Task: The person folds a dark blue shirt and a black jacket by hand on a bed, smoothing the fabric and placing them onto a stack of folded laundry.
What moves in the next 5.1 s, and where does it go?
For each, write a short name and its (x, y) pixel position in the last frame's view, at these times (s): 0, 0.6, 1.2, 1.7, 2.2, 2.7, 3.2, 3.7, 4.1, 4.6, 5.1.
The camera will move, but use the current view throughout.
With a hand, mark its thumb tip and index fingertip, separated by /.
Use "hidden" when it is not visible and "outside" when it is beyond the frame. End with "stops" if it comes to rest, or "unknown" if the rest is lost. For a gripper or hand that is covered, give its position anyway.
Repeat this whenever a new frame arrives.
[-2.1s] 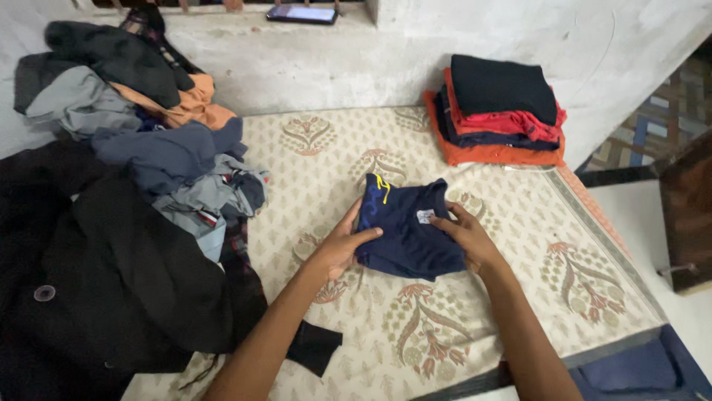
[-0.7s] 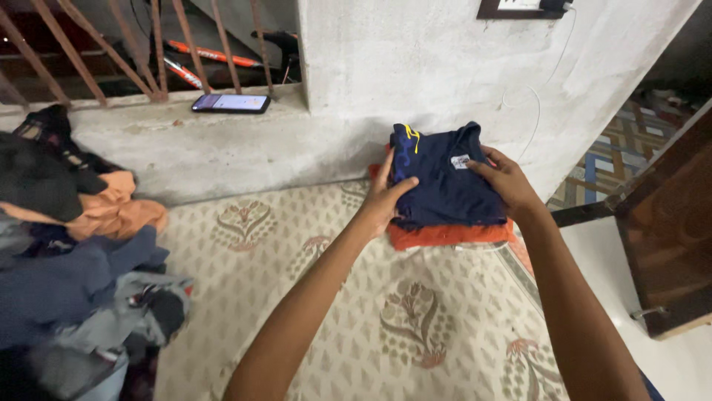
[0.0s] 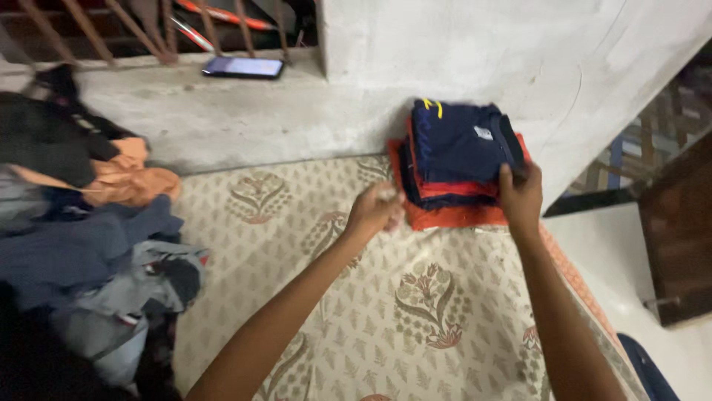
black buttoned hooded jacket: (33, 356) (33, 356) (33, 356) (58, 381) (112, 358) (143, 363) (142, 351) (139, 349) (199, 331) (351, 326) (378, 319)
left hand: (399, 197)/(392, 185) (245, 300)/(220, 272) (20, 376)/outside outside outside/(178, 390) outside outside unknown
right hand: (501, 169)/(520, 162) (329, 301)/(349, 268) (195, 397)/(202, 351) (188, 400)/(194, 349) (248, 365)/(222, 333) (220, 363)/(240, 327) (206, 374)/(203, 359) outside/(161, 380) unknown

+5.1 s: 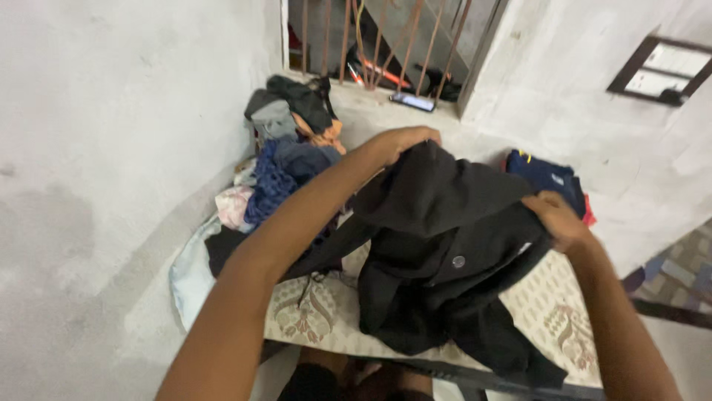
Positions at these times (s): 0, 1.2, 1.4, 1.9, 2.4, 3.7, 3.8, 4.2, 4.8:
black buttoned hooded jacket: (445, 251) (424, 276) (425, 278) (450, 228) (481, 143) (481, 126) (480, 113) (427, 228) (420, 246)
left hand: (435, 140)/(433, 148) (388, 207)/(382, 213) (393, 217)/(379, 216) (396, 115)/(389, 112) (358, 5)/(342, 3) (343, 40)/(329, 39) (335, 57)/(324, 55) (321, 228)/(318, 224) (302, 293)/(307, 285)
right hand: (519, 200)/(507, 201) (487, 256)/(477, 270) (492, 267)/(489, 273) (561, 182)/(563, 175) (689, 69)/(693, 72) (645, 170)/(651, 162) (639, 199)/(642, 190) (598, 325)/(589, 313) (554, 364)/(550, 350)

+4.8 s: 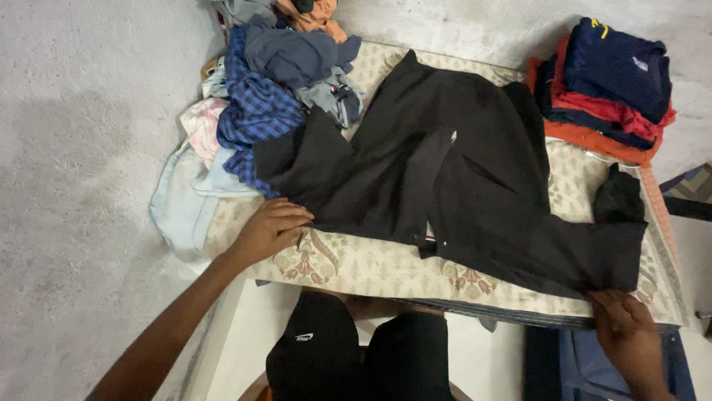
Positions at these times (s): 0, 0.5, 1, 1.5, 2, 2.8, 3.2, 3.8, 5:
black buttoned hooded jacket: (447, 169) (446, 154) (446, 154) (449, 157) (457, 161) (442, 169) (442, 171) (444, 181) (449, 169)
left hand: (302, 231)/(307, 221) (289, 202)/(287, 194) (291, 145)/(271, 122) (276, 124)/(261, 113) (85, 42)/(69, 21) (383, 80)/(371, 62) (408, 59)/(391, 60) (400, 49)/(392, 51) (402, 40)/(394, 41)
right hand: (595, 308)/(594, 293) (517, 212)/(531, 212) (477, 150)/(484, 152) (473, 152)/(480, 153) (510, 152)/(528, 144) (527, 151)/(546, 144) (521, 152)/(538, 143) (517, 149)/(530, 149) (537, 77)/(535, 83)

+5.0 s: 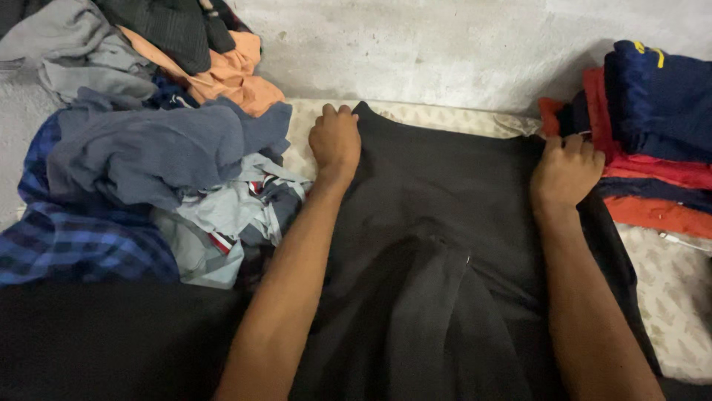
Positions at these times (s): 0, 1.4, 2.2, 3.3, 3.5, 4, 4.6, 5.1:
black buttoned hooded jacket: (451, 278) (453, 306) (462, 290) (451, 330) (462, 338) (478, 314) (474, 364) (467, 362)
left hand: (355, 116)/(345, 118) outside outside outside outside outside outside outside
right hand: (557, 145)/(555, 153) outside outside outside outside outside outside/(359, 398) outside

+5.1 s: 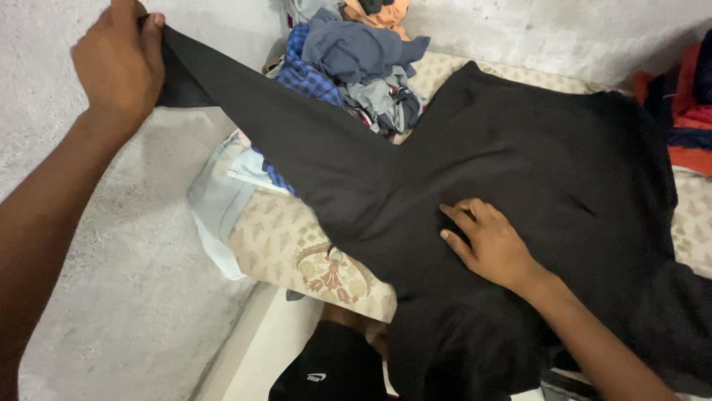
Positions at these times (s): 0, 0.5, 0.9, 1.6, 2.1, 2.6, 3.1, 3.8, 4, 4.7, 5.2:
black buttoned hooded jacket: (523, 206) (525, 204) (519, 198) (521, 196) (520, 198) (512, 201) (506, 193) (513, 186) (510, 189) (502, 199) (495, 198)
left hand: (147, 20)/(139, 27) (217, 122)/(193, 114) (246, 143)/(250, 174) (227, 62)/(200, 48) (238, 38)/(184, 1) (414, 81)/(393, 8) (544, 257)/(574, 214) (533, 303)/(541, 274) (534, 302)/(553, 268) (517, 286)/(507, 282) (511, 290)/(527, 279)
right hand: (443, 235)/(444, 207) (449, 259)/(445, 225) (451, 259)/(448, 225) (450, 260)/(450, 232) (450, 259)/(451, 232) (473, 243)/(472, 215) (613, 208)/(544, 216) (527, 221)/(563, 200) (548, 228)/(562, 224) (686, 285)/(697, 282) (598, 286)/(602, 274)

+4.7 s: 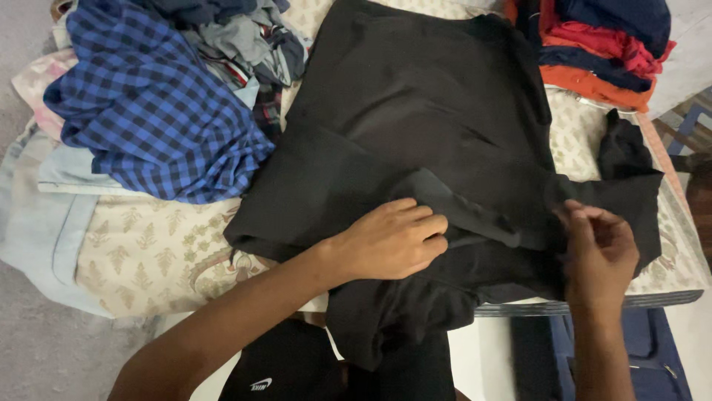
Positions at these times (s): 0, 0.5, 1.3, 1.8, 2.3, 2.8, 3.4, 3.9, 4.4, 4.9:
black buttoned hooded jacket: (406, 156) (398, 156) (397, 157) (398, 153) (399, 153) (403, 153) (394, 156) (412, 159) (413, 157) (420, 163)
left hand: (433, 250)/(424, 248) (428, 255)/(442, 239) (427, 257)/(442, 241) (428, 258)/(443, 247) (431, 249)/(434, 246) (442, 279)/(458, 254) (446, 279)/(468, 258) (449, 279)/(472, 247) (443, 218)/(445, 183) (521, 216)/(542, 195)
right hand: (574, 213)/(581, 208) (504, 230)/(506, 216) (504, 224)/(507, 213) (505, 181)/(515, 171) (543, 187)/(543, 192) (541, 213)/(551, 204) (640, 208)/(644, 216) (594, 189)/(625, 159) (445, 247)/(451, 226) (449, 253)/(456, 231)

